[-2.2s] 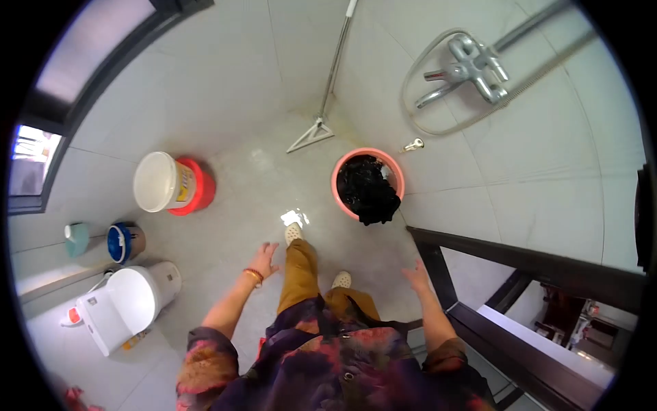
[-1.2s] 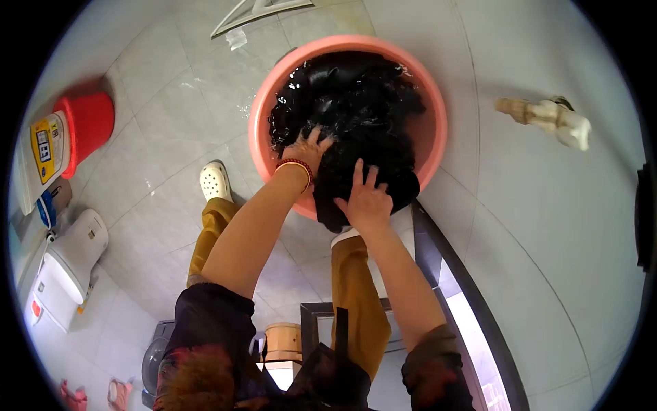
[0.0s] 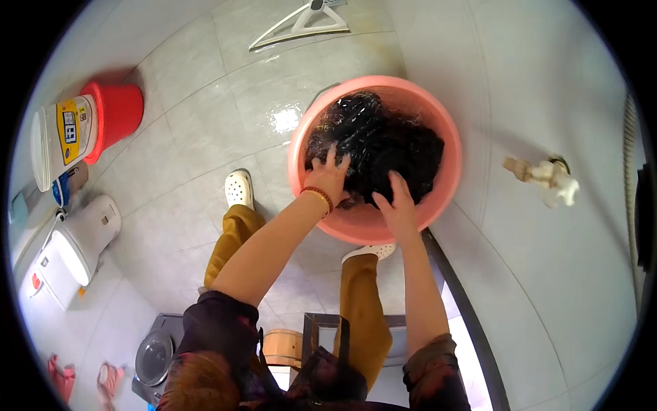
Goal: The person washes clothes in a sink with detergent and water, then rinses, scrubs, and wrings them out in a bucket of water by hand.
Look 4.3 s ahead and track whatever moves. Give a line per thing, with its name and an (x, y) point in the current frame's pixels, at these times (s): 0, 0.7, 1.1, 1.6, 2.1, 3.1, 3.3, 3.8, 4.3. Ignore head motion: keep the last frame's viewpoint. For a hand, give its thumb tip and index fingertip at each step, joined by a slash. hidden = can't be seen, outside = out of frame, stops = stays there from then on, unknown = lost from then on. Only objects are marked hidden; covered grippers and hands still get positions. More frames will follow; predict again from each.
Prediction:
black zippered garment: (378, 152) (377, 169) (361, 188) outside outside (376, 167) (391, 206) (376, 278) (390, 260)
left hand: (345, 190)/(345, 153) (354, 196)/(370, 181) (325, 267)/(329, 257) unknown
right hand: (378, 190)/(387, 178) (387, 225)/(382, 208) (394, 217)/(386, 203) unknown

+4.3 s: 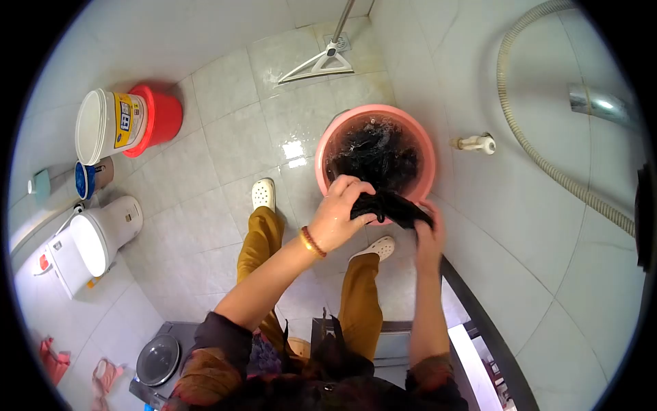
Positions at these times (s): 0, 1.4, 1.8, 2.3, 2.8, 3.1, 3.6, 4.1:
black zippered garment: (384, 190) (385, 177) (394, 185) (361, 208) (343, 211) (343, 212) (347, 207) (322, 198)
left hand: (373, 218)/(373, 191) (356, 167)/(358, 154) (405, 200)/(385, 170) (341, 233)/(337, 216) (321, 245)/(321, 227) (318, 222)/(315, 201) (338, 244)/(351, 229) (342, 261)/(346, 225)
right hand: (415, 221)/(416, 204) (430, 198)/(426, 184) (407, 246)/(416, 218) (376, 241)/(355, 233) (359, 231)/(337, 219) (375, 238)/(361, 225) (361, 237)/(348, 232) (360, 222)/(347, 213)

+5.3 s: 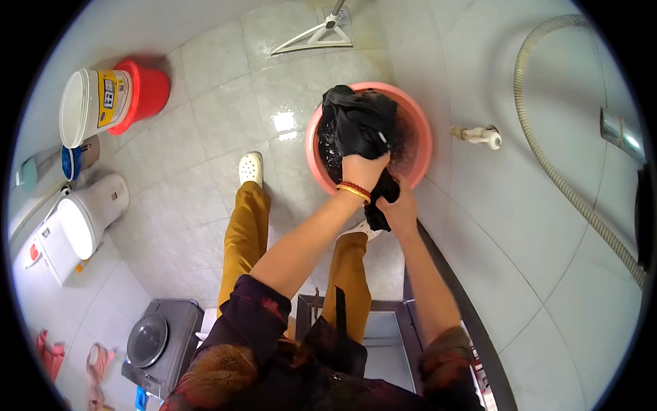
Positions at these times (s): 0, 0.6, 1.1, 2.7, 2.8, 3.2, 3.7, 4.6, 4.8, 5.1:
black zippered garment: (362, 132) (359, 168) (377, 208) (364, 171) (367, 185) (382, 231) (296, 246) (331, 180) (354, 182) (372, 184)
left hand: (389, 157)/(379, 144) (383, 208)/(373, 184) (373, 196)/(380, 186) (384, 217)/(369, 217) (371, 217)/(355, 209) (378, 253)/(395, 222) (248, 343)/(305, 331) (328, 280)/(349, 173) (338, 293)/(367, 195) (367, 256)/(373, 200)
right hand: (381, 197)/(392, 174) (382, 232)/(357, 218) (433, 247)/(443, 227) (350, 252)/(343, 238) (399, 230)/(394, 214) (439, 245)/(425, 226) (375, 192)/(358, 190) (382, 264)/(376, 236) (394, 282)/(395, 261) (389, 272)/(394, 241)

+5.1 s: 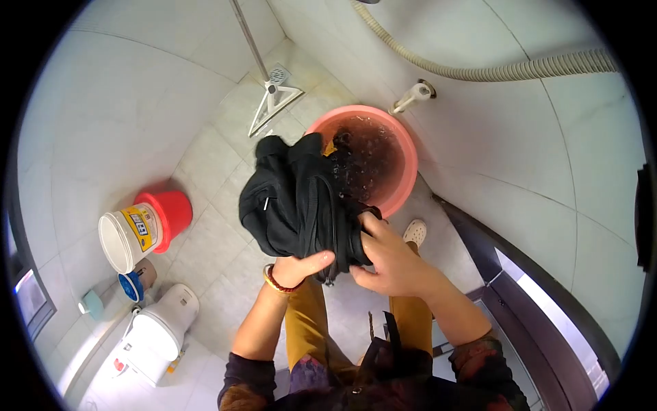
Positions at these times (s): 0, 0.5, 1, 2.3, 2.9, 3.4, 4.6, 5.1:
black zippered garment: (304, 206) (315, 246) (298, 199) (320, 194) (329, 202) (349, 178) (392, 236) (405, 221)
left hand: (327, 260)/(326, 215) (306, 291)/(305, 226) (287, 215)/(289, 188) (354, 251)/(336, 202) (287, 213)/(318, 190) (389, 241)/(375, 157) (358, 266)/(372, 229) (399, 254)/(376, 213)
right hand: (356, 266)/(345, 239) (353, 219)/(337, 230) (402, 211)/(396, 190) (377, 238)/(354, 250) (391, 287)/(420, 259) (334, 398)/(321, 382) (420, 208)/(418, 198) (436, 235)/(432, 227)

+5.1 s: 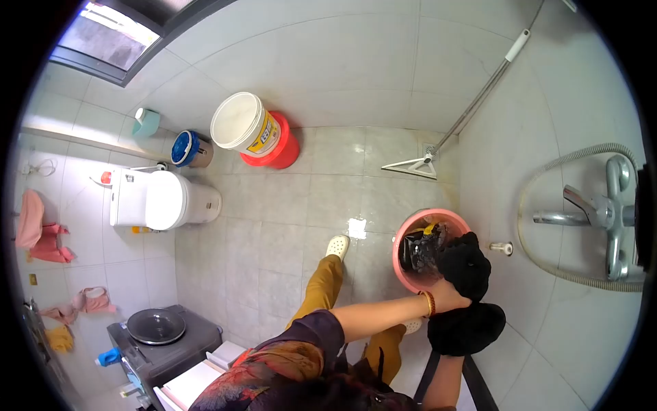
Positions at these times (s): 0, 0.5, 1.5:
black zippered garment: (466, 293) (347, 169) hidden
left hand: (467, 299)/(464, 279) (360, 179)/(359, 156) (285, 200)/(287, 194)
right hand: (467, 312)/(465, 309) (408, 290)/(407, 291) (429, 264)/(436, 261)

